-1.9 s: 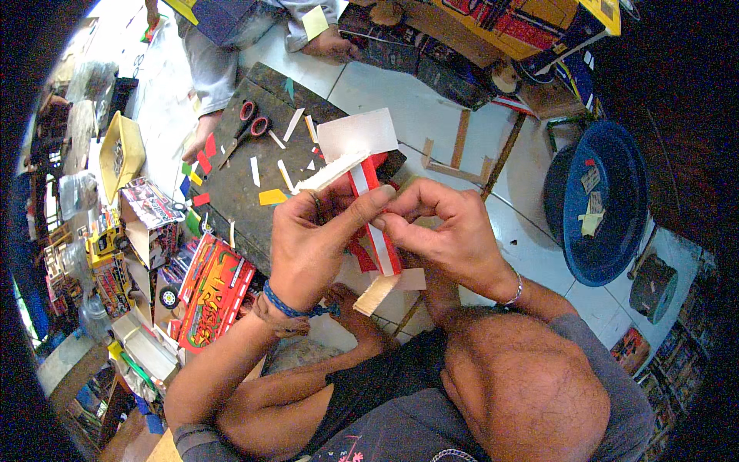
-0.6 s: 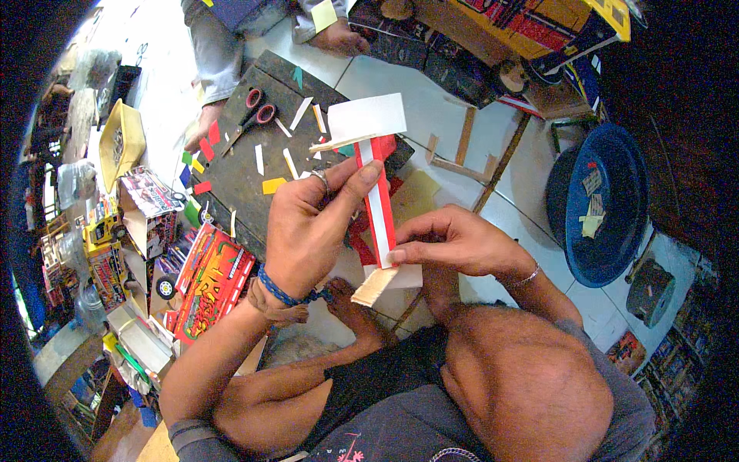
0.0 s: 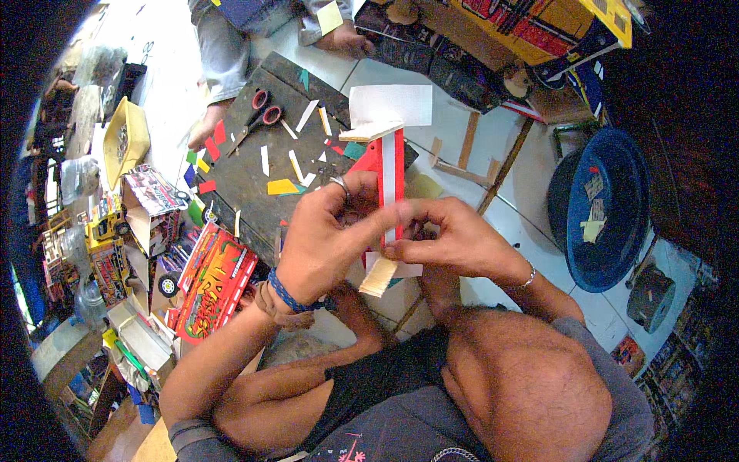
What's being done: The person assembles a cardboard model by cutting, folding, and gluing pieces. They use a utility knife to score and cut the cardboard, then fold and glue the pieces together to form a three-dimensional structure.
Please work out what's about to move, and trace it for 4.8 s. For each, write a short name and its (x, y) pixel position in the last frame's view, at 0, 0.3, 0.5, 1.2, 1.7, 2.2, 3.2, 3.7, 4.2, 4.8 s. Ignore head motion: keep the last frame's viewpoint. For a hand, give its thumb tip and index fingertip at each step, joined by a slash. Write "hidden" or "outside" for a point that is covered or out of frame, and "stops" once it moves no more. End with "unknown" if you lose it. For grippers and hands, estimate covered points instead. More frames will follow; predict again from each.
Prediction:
red and white BISMILLAH model piece: (390, 191) (385, 188) (374, 201) (351, 200) (392, 230) (335, 194) (196, 173) (238, 168) (230, 169) (245, 168)
scissors with black and red handles: (256, 119) (256, 119) (256, 119) (256, 119) (256, 119) (256, 119) (360, 165) (432, 203) (384, 273) (379, 268)
left hand: (395, 197)/(392, 190) (398, 201)/(396, 192) (371, 165)/(374, 161) (334, 154)/(334, 134) (289, 220)/(268, 136) (336, 223)/(343, 200) (212, 208)/(206, 161) (251, 189)/(249, 161) (278, 226)/(225, 146) (294, 225)/(233, 146)
right hand: (387, 252)/(384, 238) (389, 253)/(389, 240) (380, 259)/(384, 251) (360, 261)/(358, 247) (355, 168)/(325, 138) (342, 123)/(306, 80) (326, 101)/(332, 100) (417, 245)/(407, 228) (388, 320)/(392, 271) (383, 317)/(389, 267)

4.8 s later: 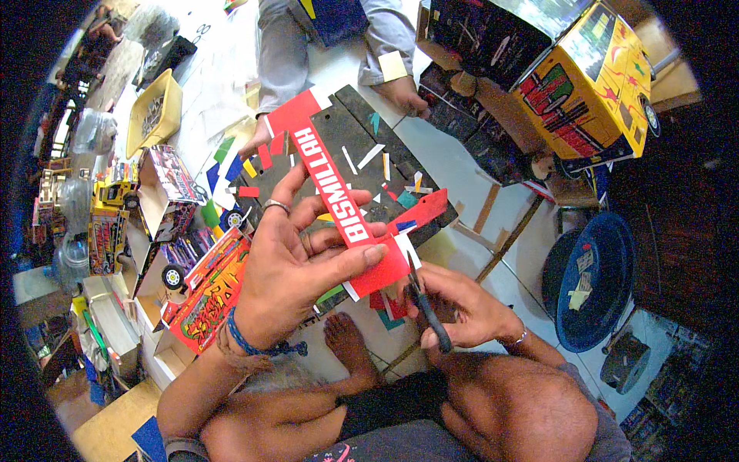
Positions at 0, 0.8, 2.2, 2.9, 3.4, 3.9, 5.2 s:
scissors with black and red handles: (421, 304) (420, 296) (404, 324) (401, 315) (400, 314) (399, 313) (404, 318)
left hand: (377, 252)/(313, 163) (378, 253)/(316, 158) (358, 221)/(329, 174) (364, 222)/(337, 179) (360, 219)/(333, 179) (362, 219)/(338, 186) (348, 208)/(323, 174)
right hand: (415, 348)/(423, 305) (411, 340)/(437, 312) (409, 366)/(413, 333) (405, 361)/(414, 333) (405, 358)/(422, 335) (404, 356)/(419, 336) (412, 362)/(407, 338)

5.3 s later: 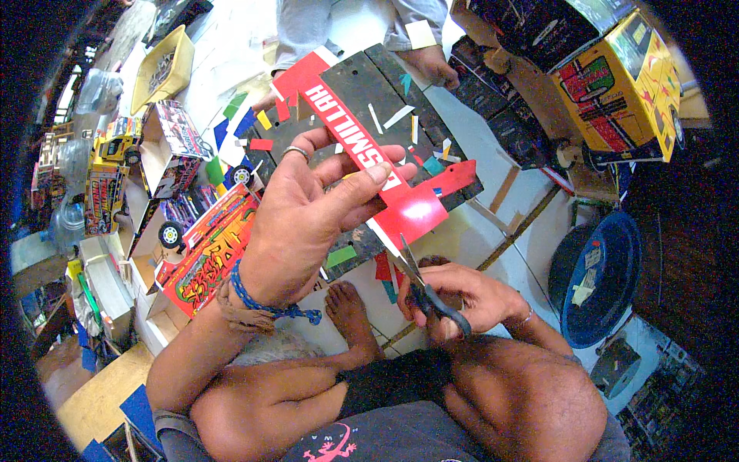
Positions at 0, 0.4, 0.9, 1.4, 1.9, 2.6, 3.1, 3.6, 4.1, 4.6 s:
red and white BISMILLAH model piece: (352, 135) (358, 139) (364, 146) (362, 148) (364, 149) (335, 143) (319, 135) (340, 136) (376, 147) (377, 154)
scissors with black and red handles: (424, 289) (420, 284) (414, 276) (412, 273) (413, 275) (458, 207) (425, 143) (397, 145) (419, 145) (419, 145)
left hand: (385, 163)/(352, 131) (392, 173)/(360, 131) (397, 178)/(368, 139) (388, 171)/(366, 142) (385, 168)/(366, 143) (348, 157)/(314, 119) (347, 173)/(327, 126) (375, 211)/(349, 126) (396, 221)/(389, 148) (395, 254)/(411, 207)
right hand: (429, 339)/(421, 314) (422, 331)/(410, 310) (414, 323)/(405, 301) (413, 321)/(410, 303) (416, 321)/(422, 303) (466, 236)/(482, 220) (446, 165)/(456, 144) (418, 155)/(419, 145) (403, 243)/(396, 217) (422, 250)/(413, 227)

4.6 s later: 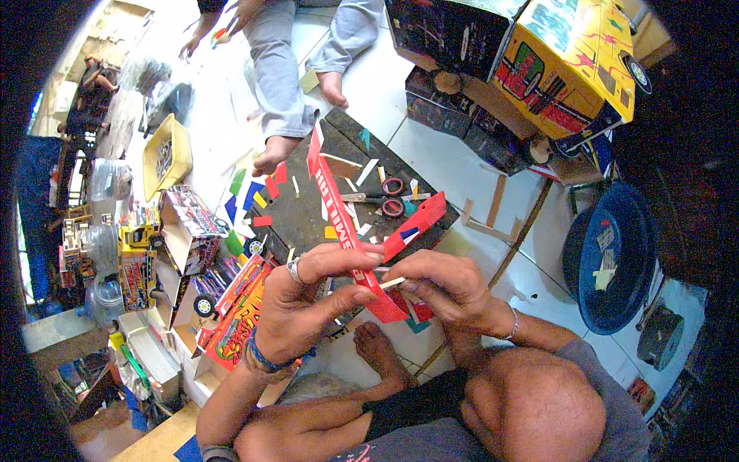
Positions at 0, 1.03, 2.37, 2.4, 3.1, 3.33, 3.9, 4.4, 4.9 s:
red and white BISMILLAH model piece: (341, 219) (338, 204) (353, 212) (352, 213) (343, 221) (337, 233) (345, 233) (344, 230) (341, 229)
left hand: (368, 299)/(371, 259) (357, 294)/(368, 262) (368, 297)/(365, 265) (369, 298)/(365, 265) (321, 236)/(320, 218) (333, 237)/(335, 224) (344, 237)/(353, 230) (335, 233)/(352, 221) (337, 246)/(343, 216)
right hand: (404, 288)/(389, 271) (405, 287)/(388, 271) (393, 305)/(380, 288) (393, 306)/(379, 288) (408, 275)/(398, 262) (401, 287)/(390, 275) (379, 297)/(368, 287) (387, 314)/(371, 290) (388, 307)/(386, 291)

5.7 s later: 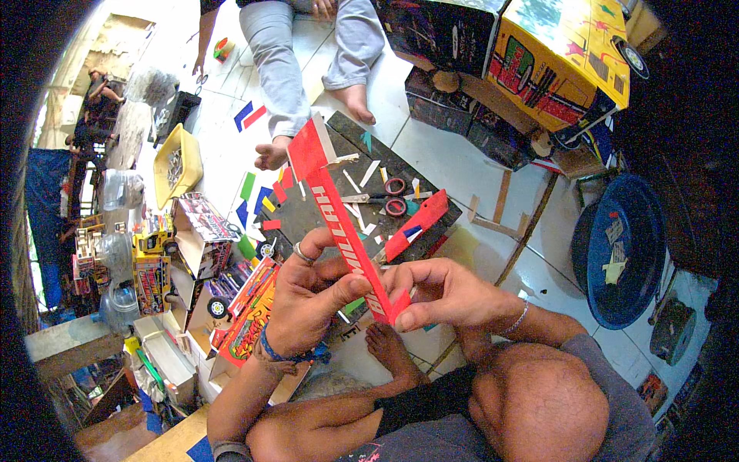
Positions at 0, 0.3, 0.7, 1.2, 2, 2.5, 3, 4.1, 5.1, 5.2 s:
red and white BISMILLAH model piece: (345, 237) (336, 240) (325, 248) (316, 252) (329, 253) (338, 242) (331, 240) (331, 250) (356, 214) (332, 198)
left hand: (359, 284)/(348, 232) (362, 294)/(346, 236) (351, 293)/(334, 242) (353, 298)/(329, 241) (339, 262)/(333, 237) (354, 245)/(347, 230) (349, 249)/(340, 230) (365, 288)/(349, 241) (309, 256)/(304, 212) (270, 251)/(274, 211)
right hand: (397, 325)/(398, 311) (397, 319)/(399, 310) (392, 304)/(384, 302) (386, 324)/(384, 304) (404, 300)/(403, 275) (408, 285)/(407, 264) (402, 298)/(394, 262) (400, 309)/(381, 241) (364, 290)/(368, 279) (378, 266)/(380, 255)

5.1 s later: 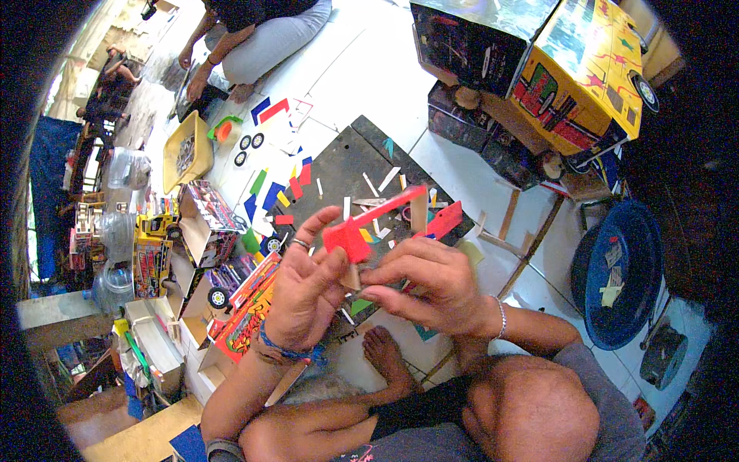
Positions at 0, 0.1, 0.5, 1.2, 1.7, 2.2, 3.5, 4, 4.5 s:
red and white BISMILLAH model piece: (379, 215) (357, 197) (335, 190) (358, 222) (380, 236) (384, 252) (430, 309) (443, 298) (439, 317)
scissors with black and red handles: (390, 204) (390, 204) (390, 199) (439, 151) (425, 198) (468, 216) (433, 249) (454, 239) (433, 249)
left hand: (330, 251)/(324, 209) (291, 242)/(295, 204) (250, 224)/(250, 208) (287, 231)/(292, 209) (325, 244)/(336, 219) (355, 270)/(356, 231) (393, 275)/(400, 267) (379, 292)/(390, 260) (387, 301)/(410, 279)
right hand: (379, 290)/(384, 279) (393, 268)/(396, 258) (409, 216)/(415, 197) (447, 161)/(440, 167) (435, 227)/(430, 221) (486, 228)/(466, 241) (418, 284)/(405, 262) (442, 275)/(424, 259) (433, 286)/(402, 277)

